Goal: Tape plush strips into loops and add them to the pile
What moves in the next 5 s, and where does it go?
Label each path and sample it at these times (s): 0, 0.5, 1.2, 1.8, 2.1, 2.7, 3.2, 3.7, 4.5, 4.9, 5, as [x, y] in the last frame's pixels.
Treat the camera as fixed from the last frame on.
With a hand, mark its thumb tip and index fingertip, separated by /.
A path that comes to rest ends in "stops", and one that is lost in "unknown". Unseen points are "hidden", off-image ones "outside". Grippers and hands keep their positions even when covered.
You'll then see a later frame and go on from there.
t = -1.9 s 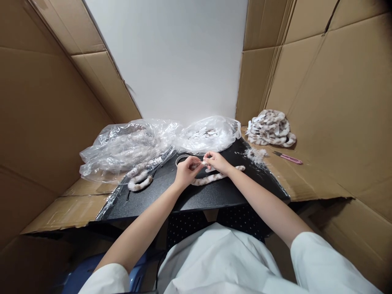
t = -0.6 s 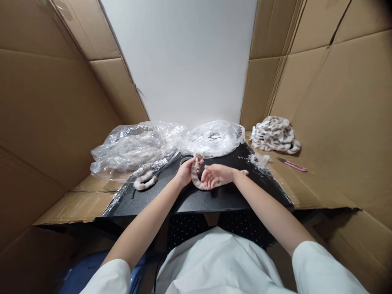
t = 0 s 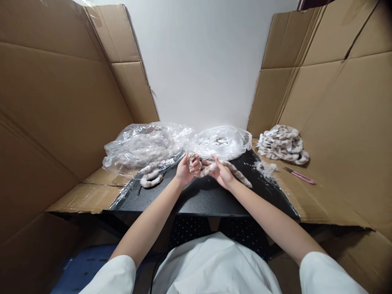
white and brown plush strip: [211, 167] [214, 177] [209, 186] [209, 190] [209, 186] [208, 180] [209, 186] [211, 189] stops
thin roll of tape: [191, 164] [191, 164] [191, 164] [191, 164] [191, 164] hidden hidden [195, 164] [204, 161] stops
left hand: [190, 151]/[198, 158] [198, 157]/[198, 162] [206, 161]/[206, 166] [206, 163]/[206, 169] [206, 163]/[204, 169] [205, 161]/[201, 169] [202, 159]/[203, 163] [196, 169]/[196, 169] [208, 170]/[209, 172] stops
right hand: [213, 157]/[209, 157] [235, 147]/[230, 152] [207, 167]/[213, 174] [210, 164]/[218, 170] [210, 162]/[219, 169] [209, 165]/[213, 164] [209, 167]/[212, 169] [217, 168]/[217, 170] [210, 167]/[213, 165] stops

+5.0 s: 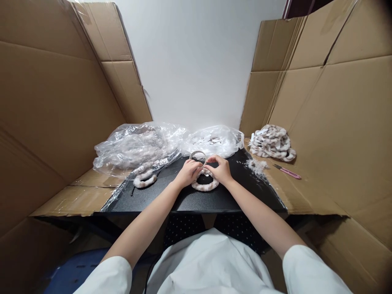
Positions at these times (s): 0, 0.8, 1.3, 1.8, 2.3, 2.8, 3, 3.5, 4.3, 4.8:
thin roll of tape: [197, 158] [197, 158] [198, 160] [199, 158] [195, 159] [200, 164] [201, 163] [198, 164] [186, 160] [186, 167]
left hand: [202, 169]/[204, 170] [196, 165]/[195, 170] [197, 167]/[198, 170] [196, 164]/[195, 167] [198, 163]/[195, 169] [202, 169]/[200, 172] [203, 168]/[200, 171] [201, 168]/[198, 172] [193, 162]/[188, 166] [191, 168]/[187, 172]
right hand: [204, 165]/[207, 163] [210, 162]/[215, 157] [207, 165]/[209, 162] [208, 166]/[212, 169] [217, 157]/[220, 163] [202, 169]/[207, 170] [204, 169]/[207, 170] [203, 169]/[205, 172] [211, 158]/[211, 150] [207, 172]/[203, 155]

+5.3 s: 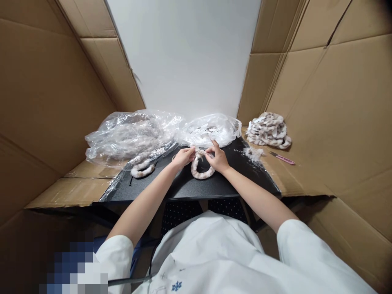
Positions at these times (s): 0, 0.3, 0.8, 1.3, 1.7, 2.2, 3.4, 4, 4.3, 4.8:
white and brown plush strip: [203, 174] [204, 178] [206, 180] [209, 179] [210, 176] [210, 175] [209, 171] [208, 170] stops
left hand: [197, 146]/[197, 153] [198, 150]/[200, 153] [200, 156]/[201, 161] [200, 157]/[200, 160] [201, 155]/[201, 157] [200, 154]/[202, 156] [202, 157]/[199, 159] [201, 155]/[197, 159] [201, 155]/[197, 158] [203, 156]/[200, 156]
right hand: [206, 154]/[208, 138] [205, 156]/[209, 136] [205, 157]/[206, 137] [206, 155]/[209, 136] [211, 145]/[213, 143] [209, 153]/[217, 140] [208, 149]/[210, 154] [202, 156]/[207, 159] stops

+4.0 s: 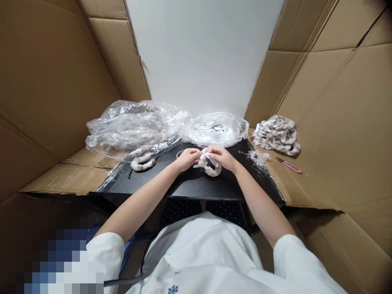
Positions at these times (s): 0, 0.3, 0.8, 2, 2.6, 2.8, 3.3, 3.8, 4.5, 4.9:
left hand: [205, 153]/[200, 157] [205, 154]/[200, 157] [206, 155]/[203, 155] [209, 159]/[208, 160] [209, 160]/[206, 161] [209, 160]/[206, 162] [212, 162]/[208, 163] [212, 161]/[209, 162] [210, 160]/[205, 155] [212, 158]/[208, 161]
right hand: [206, 155]/[211, 159] [205, 156]/[210, 160] [206, 155]/[210, 159] [209, 159]/[209, 160] [211, 157]/[207, 157] [210, 157]/[206, 158] [208, 150]/[212, 159] [207, 153]/[209, 145] [205, 152]/[208, 146] [208, 156]/[207, 148]

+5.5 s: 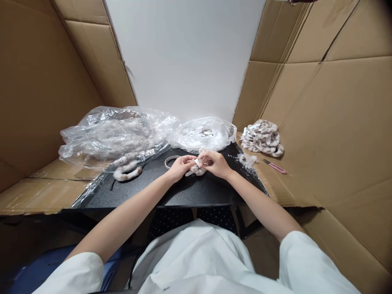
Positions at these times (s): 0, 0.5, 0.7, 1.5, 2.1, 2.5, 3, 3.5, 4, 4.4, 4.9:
white and brown plush strip: [198, 169] [199, 170] [199, 169] [200, 165] [205, 165] [206, 166] [196, 172] [197, 177] [206, 162] [204, 161] [202, 160]
left hand: [199, 163]/[198, 160] [198, 165]/[197, 160] [198, 165]/[197, 160] [200, 165]/[198, 162] [200, 167]/[201, 166] [202, 167]/[200, 166] [202, 168]/[199, 167] [202, 172]/[199, 172] [202, 166]/[199, 168] stops
right hand: [200, 165]/[199, 162] [200, 169]/[199, 168] [199, 168]/[200, 170] [204, 166]/[200, 166] [199, 167]/[200, 165] [202, 166]/[200, 166] [201, 163]/[200, 167] [200, 165]/[200, 169] [211, 159]/[204, 161] [201, 164]/[203, 164] [201, 166]/[201, 170]

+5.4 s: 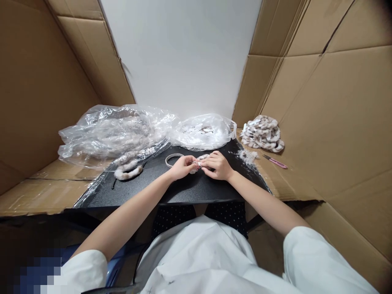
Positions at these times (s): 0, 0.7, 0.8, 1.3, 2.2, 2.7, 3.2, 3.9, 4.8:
white and brown plush strip: [202, 161] [201, 163] [200, 159] [208, 163] [203, 173] [201, 172] [198, 168] [202, 169] [260, 93]
left hand: [203, 166]/[199, 166] [198, 165]/[199, 161] [196, 159]/[194, 153] [199, 160]/[198, 162] [201, 157]/[198, 165] [194, 159]/[193, 170] [194, 158]/[198, 169] [199, 159]/[202, 167] [201, 168]/[206, 164]
right hand: [202, 167]/[200, 168] [203, 166]/[205, 167] [202, 162]/[209, 161] [207, 155]/[208, 155] [207, 155]/[213, 155] [208, 154]/[206, 161] [204, 162]/[202, 164] [204, 154]/[206, 165] [266, 93]/[263, 93]

